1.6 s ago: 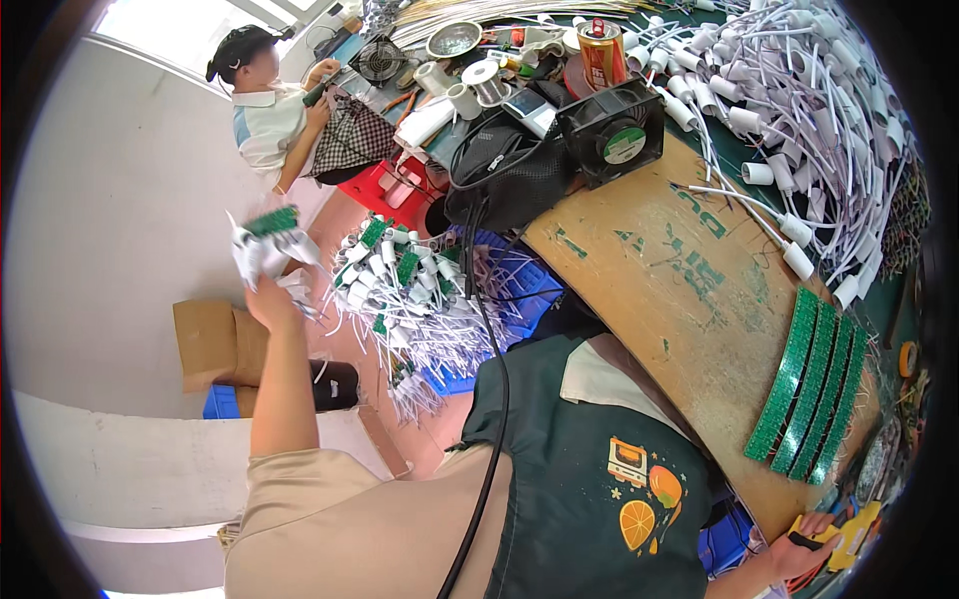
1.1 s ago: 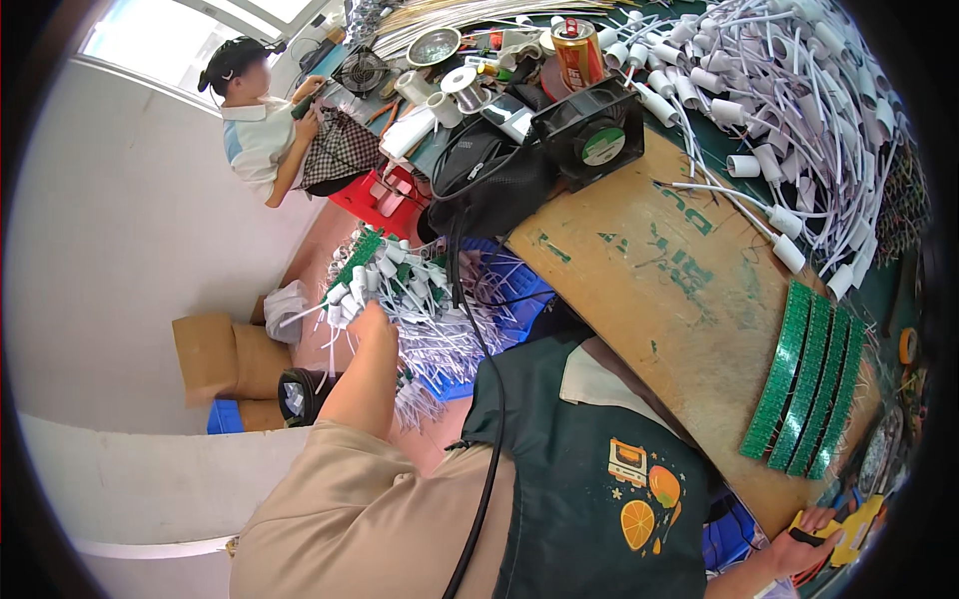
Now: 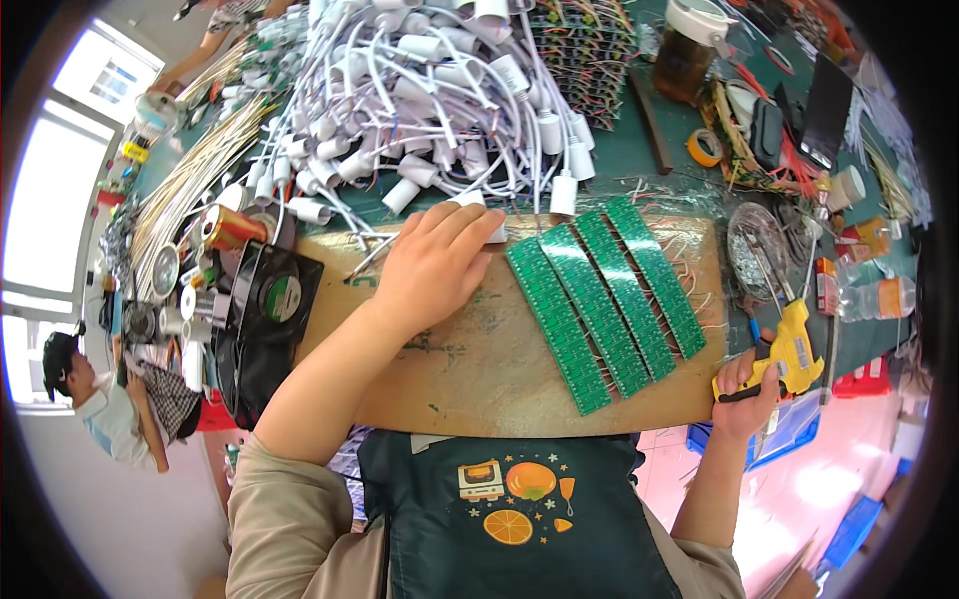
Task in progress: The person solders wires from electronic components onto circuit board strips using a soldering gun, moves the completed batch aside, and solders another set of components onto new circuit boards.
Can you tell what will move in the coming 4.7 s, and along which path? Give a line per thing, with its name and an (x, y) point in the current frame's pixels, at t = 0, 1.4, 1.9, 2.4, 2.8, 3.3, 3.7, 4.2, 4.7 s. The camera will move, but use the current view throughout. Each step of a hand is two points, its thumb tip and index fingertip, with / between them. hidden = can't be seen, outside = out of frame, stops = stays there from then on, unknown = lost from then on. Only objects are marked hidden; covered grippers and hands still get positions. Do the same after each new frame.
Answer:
yellow soldering gun: (791, 350) (893, 358) (906, 359) hidden (738, 267) (691, 274) (728, 289) (634, 312) (634, 290)
green circuit board strip: (560, 323) (560, 323) (560, 323) (560, 323) (559, 322) (527, 320) stops
green circuit board strip: (598, 307) (598, 307) (598, 307) (598, 307) (599, 306) (569, 311) stops
green circuit board strip: (628, 294) (628, 294) (628, 294) (628, 294) (628, 289) (596, 295) (575, 249) stops
green circuit board strip: (659, 276) (659, 276) (659, 276) (659, 276) (651, 261) (616, 266) (611, 245) stops
white lamp socket with cable: (496, 234) (487, 289) (490, 278) (500, 280) hidden hidden hidden (462, 256) (462, 258)
left hand: (482, 252)/(497, 216) (492, 277)/(495, 254) (498, 272)/(498, 254) (497, 271)/(495, 254) (528, 327)/(536, 312) (492, 318)/(495, 306) (472, 272)/(477, 256) (468, 269)/(472, 251) (470, 268)/(472, 249)
right hand: (777, 364)/(765, 329) (900, 358)/(895, 295) unknown

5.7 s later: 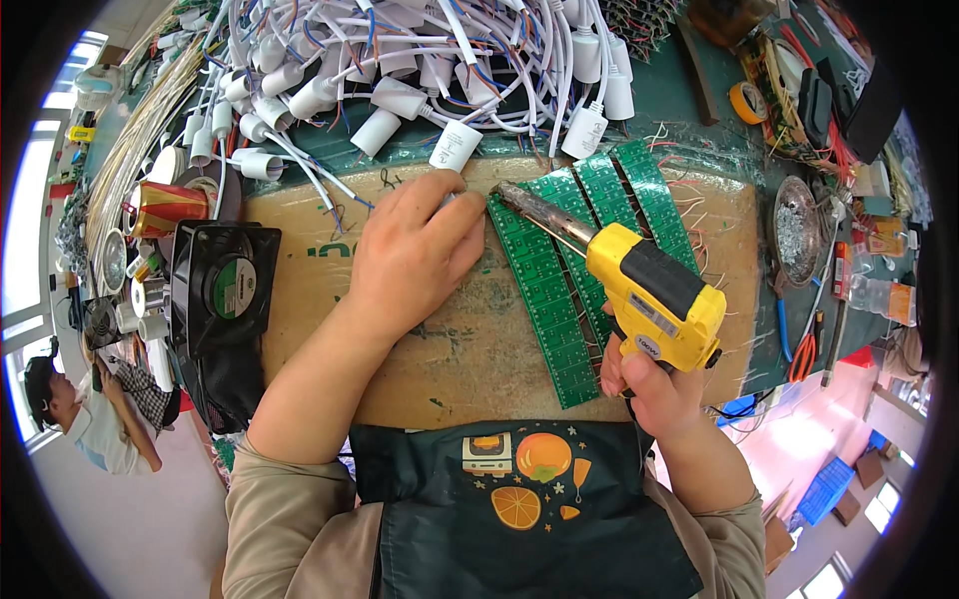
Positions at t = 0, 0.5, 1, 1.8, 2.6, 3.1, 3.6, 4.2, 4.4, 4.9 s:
yellow soldering gun: (652, 295) (653, 292) (666, 303) (653, 300) (664, 297) (666, 294) (666, 292) (670, 291) (668, 293) (667, 311)
white lamp socket with cable: (450, 199) (449, 201) (448, 201) (453, 204) (460, 220) (465, 231) (465, 231) (447, 185) stops
white lamp socket with cable: (456, 145) (456, 145) (456, 145) (456, 145) (456, 145) (458, 148) (428, 203) (458, 234) (470, 245) (449, 226)
left hand: (472, 222)/(477, 202) (473, 221)/(479, 204) (473, 221)/(478, 201) (475, 223)/(481, 206) (475, 229)/(478, 201) (466, 203)/(449, 147) (417, 204)/(407, 131) (453, 243)/(463, 200) (465, 252)/(474, 215) (469, 239)/(479, 218)

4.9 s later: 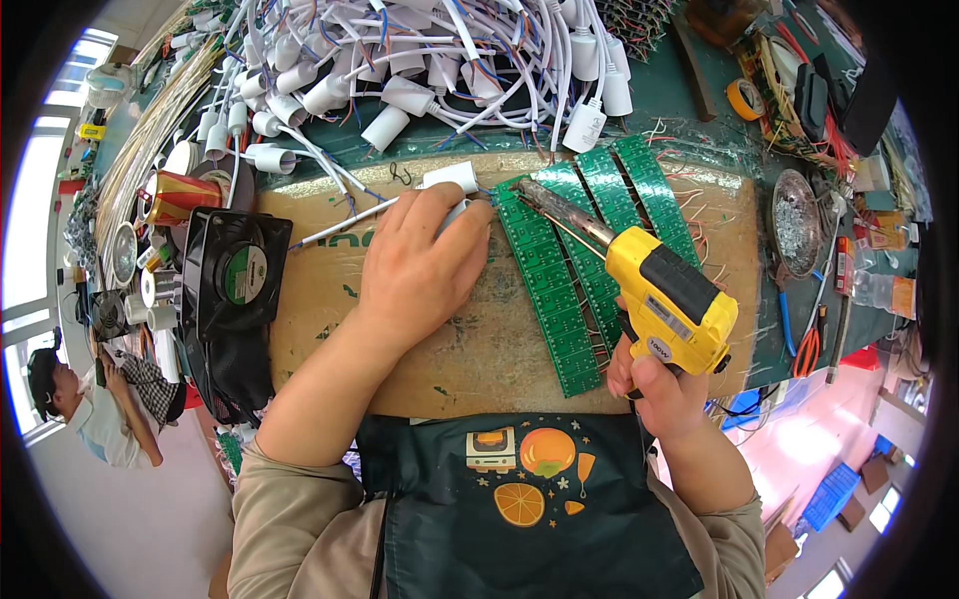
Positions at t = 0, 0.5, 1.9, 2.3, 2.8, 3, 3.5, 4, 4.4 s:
yellow soldering gun: (667, 298) (657, 299) (658, 306) (669, 313) (665, 313) (663, 311) (691, 321) (713, 359) (714, 355)
left hand: (474, 231)/(483, 209) (476, 232)/(482, 210) (480, 235)/(485, 217) (480, 236)/(487, 216) (478, 240)/(490, 214) (476, 237)/(489, 213) (475, 234)/(491, 213) (463, 241)/(466, 200) (350, 164)/(326, 140)
right hand: (633, 362)/(625, 294) (624, 365)/(619, 299) (628, 368)/(621, 315) (639, 373)/(627, 308) (636, 374)/(625, 314) (628, 376)/(624, 329) (665, 390)/(640, 315) (678, 415)/(663, 332) (679, 409)/(664, 329)

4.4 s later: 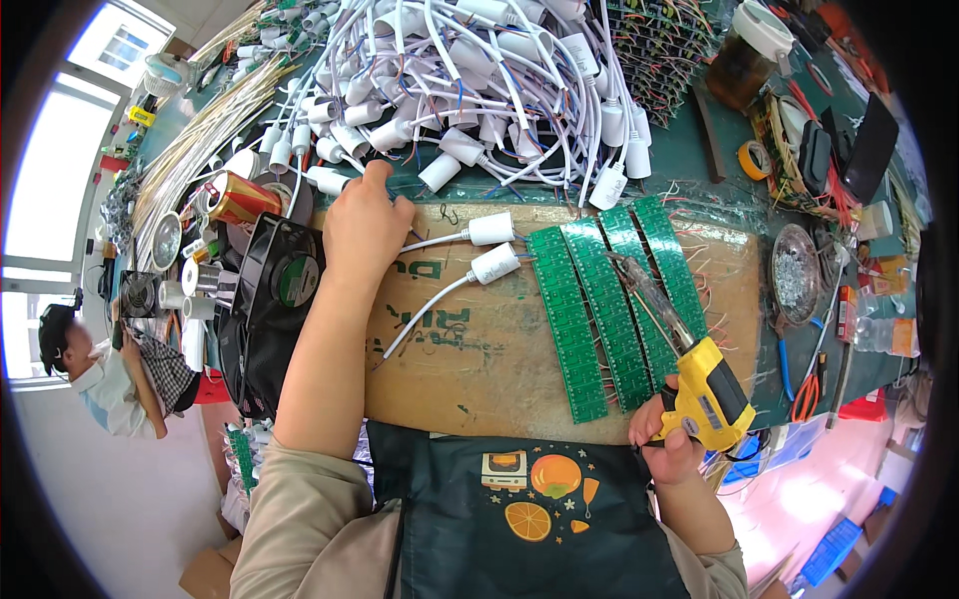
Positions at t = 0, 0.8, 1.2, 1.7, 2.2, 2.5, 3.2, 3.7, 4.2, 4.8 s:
yellow soldering gun: (710, 391) (721, 386) (728, 380) (726, 383) (705, 386) (682, 378) (671, 373) stops
white lamp socket with cable: hidden (481, 128) (523, 377) (532, 339) (507, 284) stops
white lamp socket with cable: hidden (483, 169) (528, 392) (531, 403) stops
left hand: (402, 199)/(382, 174) (434, 343)/(436, 332) (407, 412)/(413, 405) (527, 356)/(539, 321) (502, 307)/(531, 277) stops
right hand: (675, 437)/(667, 368) (685, 432)/(675, 363) (697, 423)/(679, 359) (691, 426)/(677, 360) (668, 438)/(660, 367) (647, 433)/(642, 368) (637, 424)/(634, 379) (638, 419)/(636, 371) (652, 424)/(640, 368) (645, 425)/(636, 374)

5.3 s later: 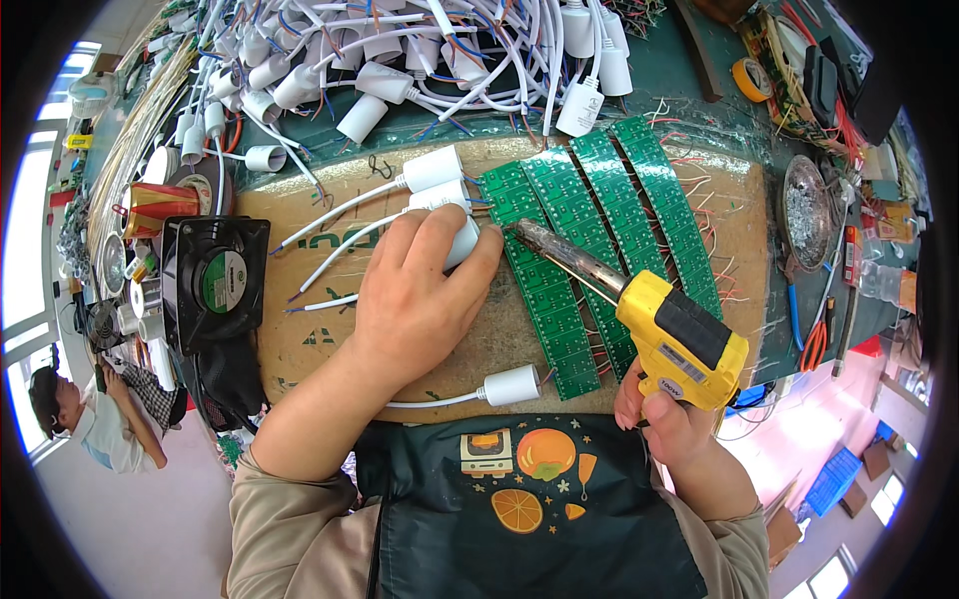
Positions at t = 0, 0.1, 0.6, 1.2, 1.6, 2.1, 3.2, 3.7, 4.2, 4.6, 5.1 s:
yellow soldering gun: (677, 337) (677, 337) (713, 347) (678, 344) (674, 342) (749, 341) (836, 326) (835, 341) (801, 350) (804, 346) (784, 358)
white lamp socket with cable: (462, 243) (459, 243) (462, 242) (461, 242) (460, 241) (459, 240) (448, 245) (456, 241) (471, 197) (450, 225) (450, 225)
white lamp socket with cable: (511, 385) (511, 385) (511, 385) (511, 385) (511, 385) (511, 385) (511, 385) (511, 385) (511, 385) (513, 382) (448, 267)
left hand: (465, 268)/(495, 234) (465, 269)/(494, 233) (463, 268)/(495, 233) (463, 267)/(495, 232) (463, 269)/(493, 234) (465, 269)/(493, 232) (435, 267)/(453, 221) (406, 275)/(426, 227) (418, 188)/(448, 156) (496, 400)/(519, 372) (454, 291)/(485, 259)
right hand: (648, 401)/(632, 337) (648, 401)/(633, 335) (686, 418)/(653, 327) (645, 407)/(629, 346) (643, 406)/(625, 348) (719, 399)/(694, 322) (812, 339)/(800, 326) (811, 352)/(813, 320) (769, 366)/(769, 316) (773, 366)/(770, 313) (749, 388)/(745, 321)

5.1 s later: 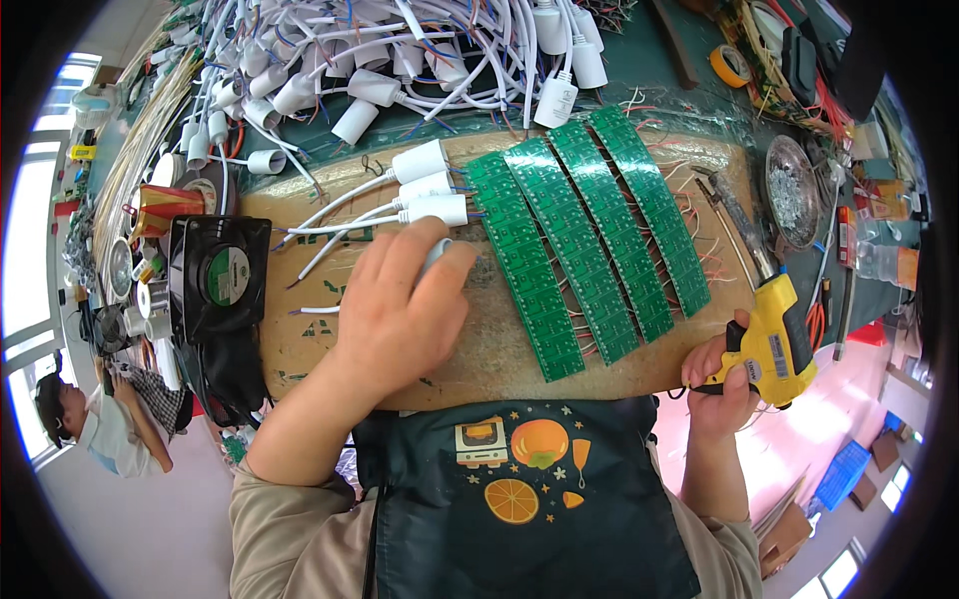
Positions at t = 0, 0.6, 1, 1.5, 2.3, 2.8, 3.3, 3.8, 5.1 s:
yellow soldering gun: (778, 338) (772, 336) (771, 341) (659, 369) (652, 346) (657, 351) (657, 351) (724, 348) (726, 339)
white lamp socket with cable: (437, 211) (466, 178) (460, 168) stops
white lamp socket with cable: (437, 256) (432, 226) (428, 205) (450, 238) (449, 235) (450, 236) (451, 239) (450, 236) (439, 224)
left hand: (444, 279)/(471, 245) (435, 194)/(457, 158) (438, 206)/(443, 165) (461, 251)/(476, 232) (463, 246)/(474, 228) (463, 247)/(475, 228) (462, 248)/(474, 230) (462, 248)/(474, 227) (293, 149)/(251, 104)
right hand: (742, 369)/(737, 304) (735, 367)/(729, 302) (732, 372)/(727, 305) (625, 441)/(608, 393) (599, 409)/(599, 353) (603, 413)/(602, 347) (607, 413)/(603, 351) (678, 399)/(668, 322) (685, 388)/(675, 309)

